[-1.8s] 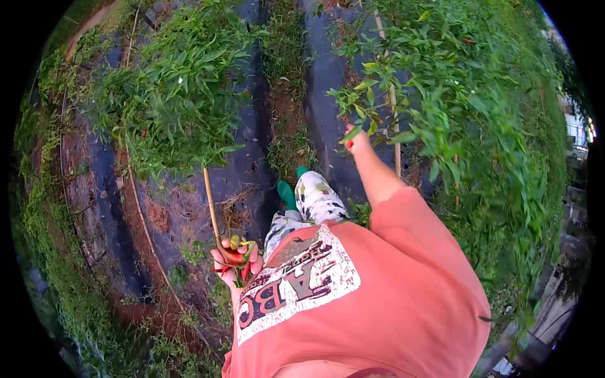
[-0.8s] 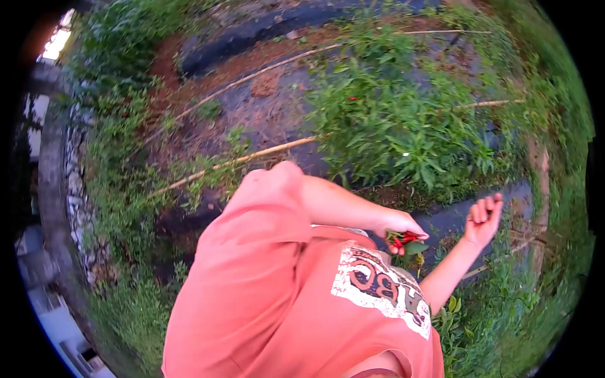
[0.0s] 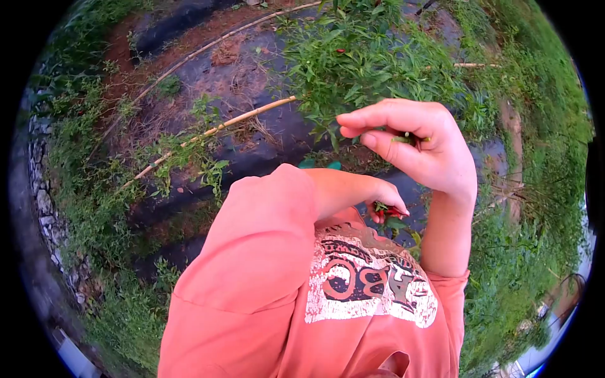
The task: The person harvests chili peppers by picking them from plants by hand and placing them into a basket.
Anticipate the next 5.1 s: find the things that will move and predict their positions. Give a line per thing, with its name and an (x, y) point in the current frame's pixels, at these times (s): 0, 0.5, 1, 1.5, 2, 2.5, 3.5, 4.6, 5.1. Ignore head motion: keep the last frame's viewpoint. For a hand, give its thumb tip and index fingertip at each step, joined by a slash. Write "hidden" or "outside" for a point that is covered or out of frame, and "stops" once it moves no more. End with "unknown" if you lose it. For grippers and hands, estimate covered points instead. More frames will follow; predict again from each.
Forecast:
bunch of red and green chilies with a leaf: (388, 213) (395, 211) (386, 212) (432, 221) (499, 152) (540, 124) (560, 105) (556, 94) (532, 78)
red chili pepper: (408, 140) (239, 159) (445, 104) (527, 96) hidden hidden hidden hidden hidden
left hand: (407, 215)/(398, 219) (406, 209)/(398, 213) (413, 213)/(405, 218) (457, 220)/(447, 228) (520, 132)/(520, 147) (551, 111)/(555, 122) (566, 100)/(567, 104) (561, 89)/(561, 93) (536, 73)/(537, 77)
right hand: (368, 141)/(352, 124) (231, 151)/(159, 137) (356, 130)/(333, 129) (507, 81)/(495, 59) unknown

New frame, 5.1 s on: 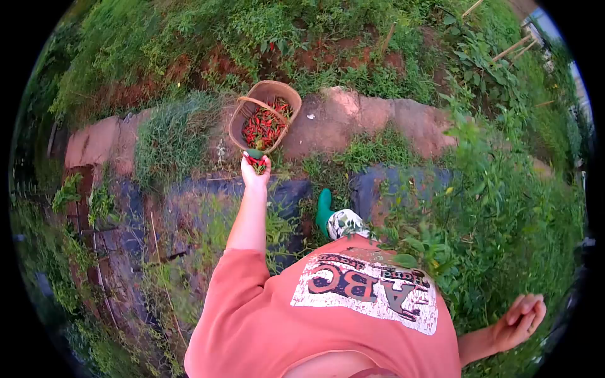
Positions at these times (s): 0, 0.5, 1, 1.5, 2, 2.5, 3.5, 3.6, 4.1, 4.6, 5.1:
bunch of red and green chilies with a leaf: (256, 160) (254, 120) hidden hidden hidden hidden hidden hidden hidden hidden hidden
left hand: (243, 152)/(253, 151) (231, 119)/(238, 127) (241, 121)/(250, 130) (247, 147)/(255, 154) (277, 160)/(284, 169) (219, 144)/(223, 151) (127, 172)/(131, 174) (127, 215)/(132, 216) (132, 211)/(133, 202) (107, 267)/(108, 266) (113, 261)/(117, 262)
right hand: (534, 313)/(540, 299) (544, 165)/(543, 159) (321, 22)/(321, 24) (276, 72)/(280, 75) (337, 53)/(338, 57) (294, 59)/(296, 63) (133, 63)/(140, 65) (136, 52)/(143, 54) (79, 121)/(80, 123) (55, 233)/(58, 236) (93, 295)/(96, 294)

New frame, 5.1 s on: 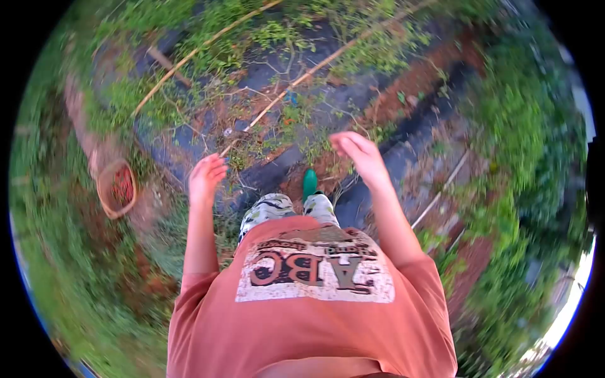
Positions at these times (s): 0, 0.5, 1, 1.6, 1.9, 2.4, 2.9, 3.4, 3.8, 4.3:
small red chili: hidden hidden hidden hidden (261, 169) (264, 178) (268, 188) hidden hidden hidden
left hand: (207, 161)/(214, 158) (201, 252)/(206, 246) (242, 217)/(244, 214) (222, 198)/(225, 193) (223, 195)/(229, 193) (226, 195)/(229, 194) (224, 205)/(229, 210) (171, 250)/(173, 249) (159, 233)/(163, 231) (160, 251)/(164, 249)
right hand: (340, 145)/(333, 144) (282, 120)/(279, 120) (282, 118)/(284, 124) (265, 181)/(264, 180) (258, 152)/(262, 149) (255, 149)/(257, 146) (268, 161)/(266, 163) (220, 181)/(216, 183) (199, 116)/(203, 112) (199, 112)/(194, 109)

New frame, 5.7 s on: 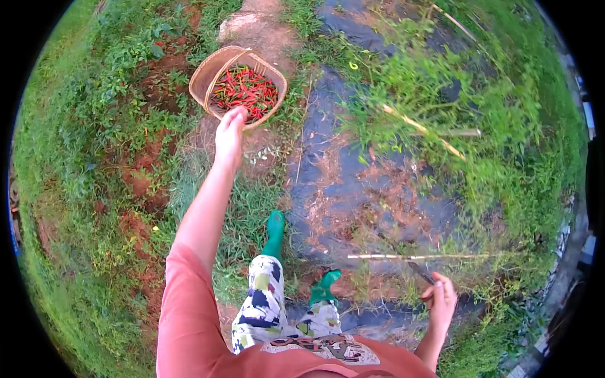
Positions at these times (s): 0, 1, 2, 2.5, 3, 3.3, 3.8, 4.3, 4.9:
woven basket with handle: (238, 88) (241, 96) (300, 284) (312, 282) (322, 281) (328, 279) (323, 283) stops
left hand: (239, 114)/(242, 106) (219, 96)/(213, 97) (282, 306)/(282, 310) (306, 305)/(305, 306) (325, 303)/(322, 304) (329, 296)/(326, 298) (381, 287)/(376, 284) (400, 292)/(397, 291) (397, 297)/(392, 298)
right hand: (438, 281)/(433, 275) (319, 251)/(314, 253) (398, 327)/(387, 318) (403, 318)/(399, 316) (466, 289)/(462, 292) (431, 279)/(428, 273) (420, 273)/(420, 271) (433, 297)/(431, 299) (442, 249)/(441, 246)

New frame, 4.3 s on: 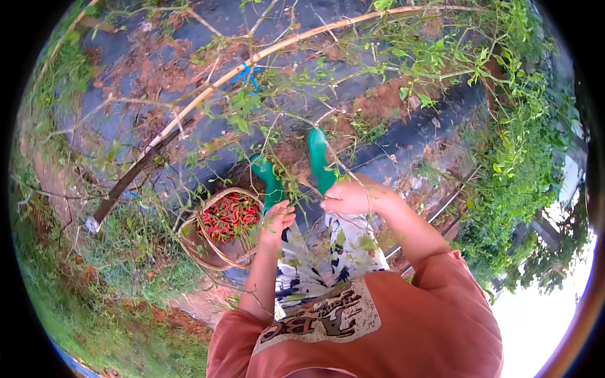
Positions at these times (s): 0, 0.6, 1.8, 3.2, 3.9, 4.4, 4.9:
small handful of red and green chilies: hidden hidden (381, 282) (256, 324) (262, 374) hidden hidden
left hand: (284, 207)/(286, 202) (283, 219)/(287, 217) (385, 289)/(376, 273) (218, 312)/(254, 314) (212, 366)/(268, 362) unknown
right hand: (326, 206)/(335, 208) (332, 67)/(328, 64) (397, 117)/(389, 116) (116, 1)/outside unknown

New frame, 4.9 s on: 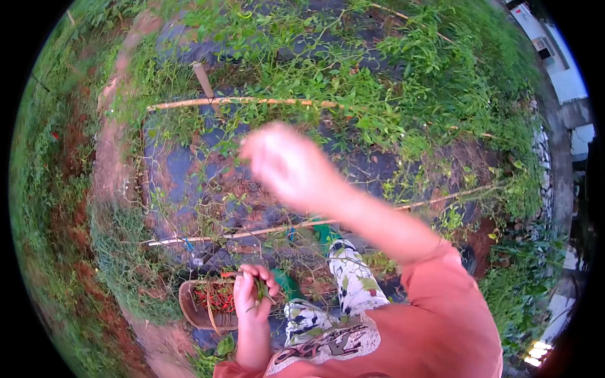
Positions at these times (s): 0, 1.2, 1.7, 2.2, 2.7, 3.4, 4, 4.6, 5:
small handful of red and green chilies: (257, 285) (252, 254) (250, 261) (244, 255) (246, 268) (228, 292) hidden hidden hidden
long dark reddish-brown chili: hidden (281, 63) (281, 70) (277, 66) (235, 82) (214, 282) hidden hidden (251, 248)
left hand: (244, 274)/(253, 273) (247, 253)/(256, 250) (244, 259)/(255, 257) (238, 251)/(251, 250) (241, 253)/(250, 247) (226, 286)/(234, 284) (270, 239)/(273, 246) (279, 243)/(286, 244) (279, 233)/(286, 240)
right hand: (258, 166)/(251, 156) (282, 51)/(283, 53) (279, 50)/(276, 53) (275, 56)/(275, 62) (277, 42)/(268, 48) (362, 202)/(359, 198) (279, 164)/(282, 160) (269, 164)/(268, 165) (271, 163)/(272, 165)

